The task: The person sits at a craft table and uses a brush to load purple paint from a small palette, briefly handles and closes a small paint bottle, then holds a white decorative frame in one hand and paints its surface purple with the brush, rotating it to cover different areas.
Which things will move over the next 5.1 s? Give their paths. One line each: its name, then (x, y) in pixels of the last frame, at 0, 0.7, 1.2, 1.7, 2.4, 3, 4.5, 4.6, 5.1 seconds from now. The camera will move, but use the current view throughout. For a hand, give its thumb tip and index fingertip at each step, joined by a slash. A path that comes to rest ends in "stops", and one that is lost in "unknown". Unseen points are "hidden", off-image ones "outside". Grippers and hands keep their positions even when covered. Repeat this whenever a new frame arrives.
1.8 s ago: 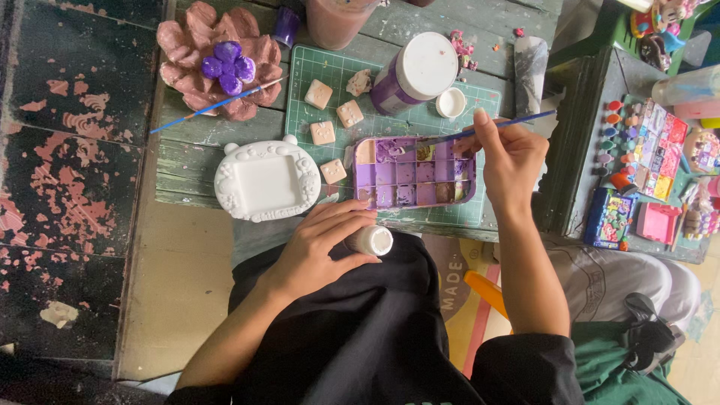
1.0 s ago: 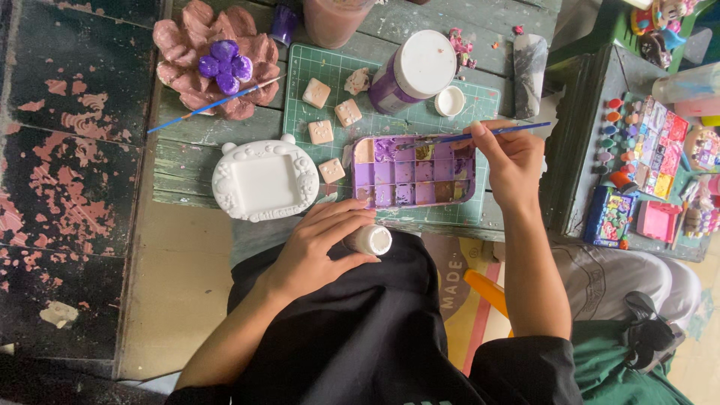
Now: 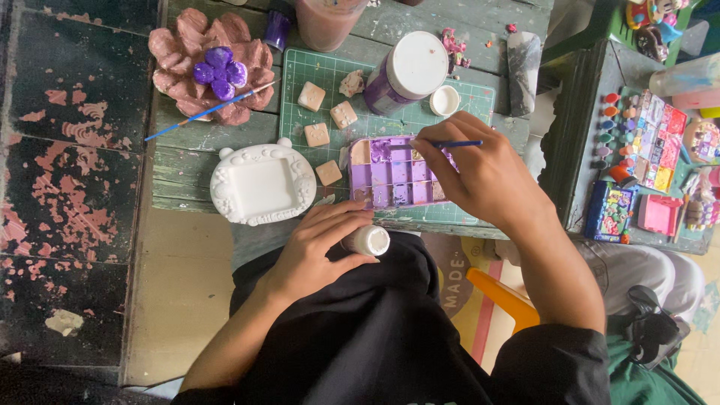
dark blue paintbrush: (433, 144) (427, 154) (418, 151) (415, 148) (422, 146) (421, 139) (427, 135) (427, 137) (433, 139)
right hand: (418, 150)/(423, 144) (421, 165)/(413, 150) (408, 157)/(414, 146) (402, 154)/(411, 153) (409, 148)/(416, 149) (412, 146)/(418, 146) (415, 139)/(416, 132) (415, 138)/(417, 136) (422, 139)/(421, 134)

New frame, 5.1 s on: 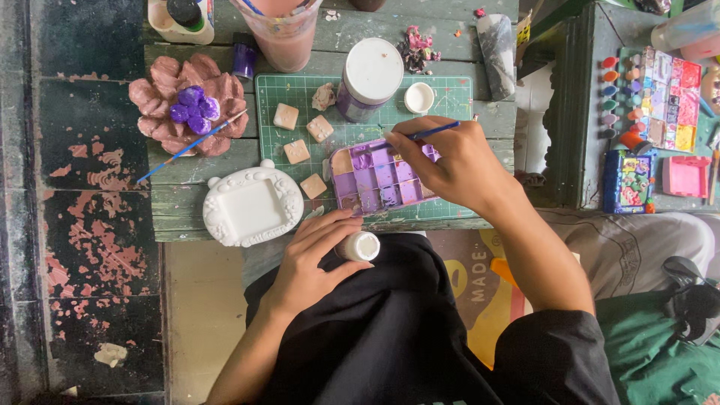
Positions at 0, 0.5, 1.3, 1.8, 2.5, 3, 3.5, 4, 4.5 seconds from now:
dark blue paintbrush: (409, 138) (410, 141) (407, 145) (388, 153) (398, 143) (397, 145) (397, 144) (402, 142) (394, 144)
right hand: (398, 141)/(396, 136) (399, 145)/(400, 140) (398, 145)/(400, 143) (379, 160)/(384, 150) (387, 151)/(399, 152) (387, 153)/(393, 152) (386, 152)/(396, 151) (392, 147)/(395, 145) (385, 150)/(393, 150)

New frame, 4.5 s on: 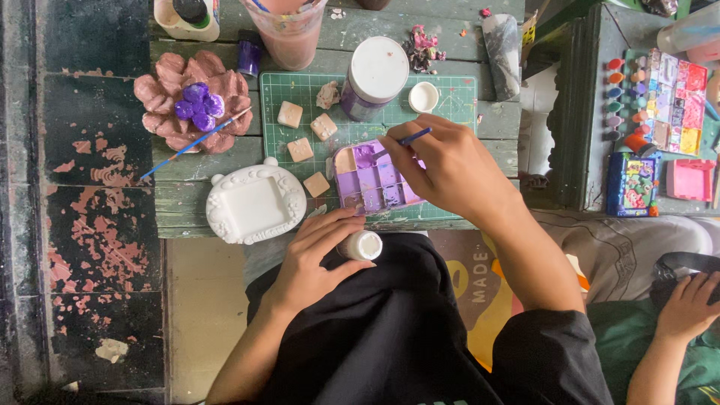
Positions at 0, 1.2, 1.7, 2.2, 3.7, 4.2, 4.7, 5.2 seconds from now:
dark blue paintbrush: (398, 143) (392, 137) (397, 137) (411, 142) (412, 148) (413, 137) (411, 138) (449, 138)
right hand: (389, 149)/(397, 149) (382, 142)/(391, 139) (389, 141)/(391, 137) (401, 145)/(402, 141) (406, 149)/(404, 141) (402, 141)/(402, 135) (397, 141)/(398, 137) (446, 136)/(441, 134)

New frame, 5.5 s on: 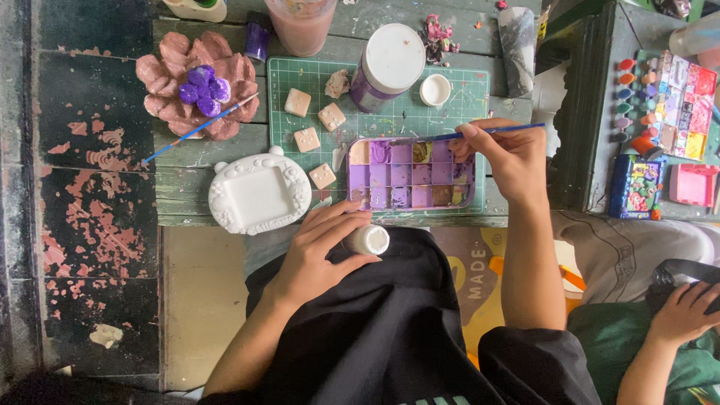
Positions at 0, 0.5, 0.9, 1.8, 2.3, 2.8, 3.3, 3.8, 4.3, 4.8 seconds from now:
dark blue paintbrush: (468, 135) (474, 142) (474, 135) (462, 144) (430, 152) (433, 149) (424, 145) (423, 144) (432, 139) (455, 131)
right hand: (467, 130)/(461, 132) (472, 135)/(469, 137) (477, 126)/(469, 132) (453, 140)/(454, 136) (420, 154)/(430, 153) (424, 152)/(434, 151) (416, 147)/(426, 148) (413, 146)/(424, 147) (420, 139)/(424, 137) (449, 126)/(445, 127)

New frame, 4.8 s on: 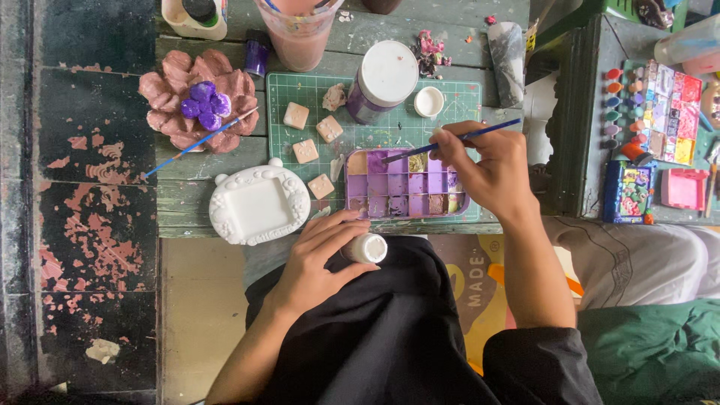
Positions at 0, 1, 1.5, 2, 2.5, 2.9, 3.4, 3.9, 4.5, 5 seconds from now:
dark blue paintbrush: (450, 141) (460, 156) (468, 154) (459, 157) (453, 161) (474, 154) (477, 155) (440, 214) (427, 215) (431, 217)
right hand: (443, 135)/(440, 137) (470, 146)/(460, 150) (476, 145)/(464, 150) (470, 150)/(458, 152) (461, 159)/(456, 155) (476, 153)/(471, 152) (482, 155)/(479, 152) (446, 227)/(450, 222) (434, 229)/(434, 217) (439, 234)/(435, 218)

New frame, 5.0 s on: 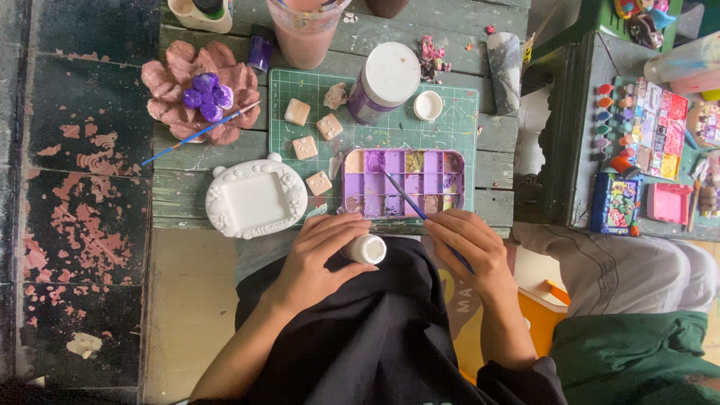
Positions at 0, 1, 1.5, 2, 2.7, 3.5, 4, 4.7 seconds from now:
dark blue paintbrush: (425, 218) (471, 218) (465, 232) (414, 216) (406, 220) (468, 195) (464, 191) (412, 221)
right hand: (433, 235)/(430, 219) (505, 222)/(485, 219) (491, 238)/(479, 230) (422, 224)/(422, 218) (414, 233)/(410, 223) (489, 188)/(478, 189) (469, 188)/(470, 187) (410, 233)/(413, 224)

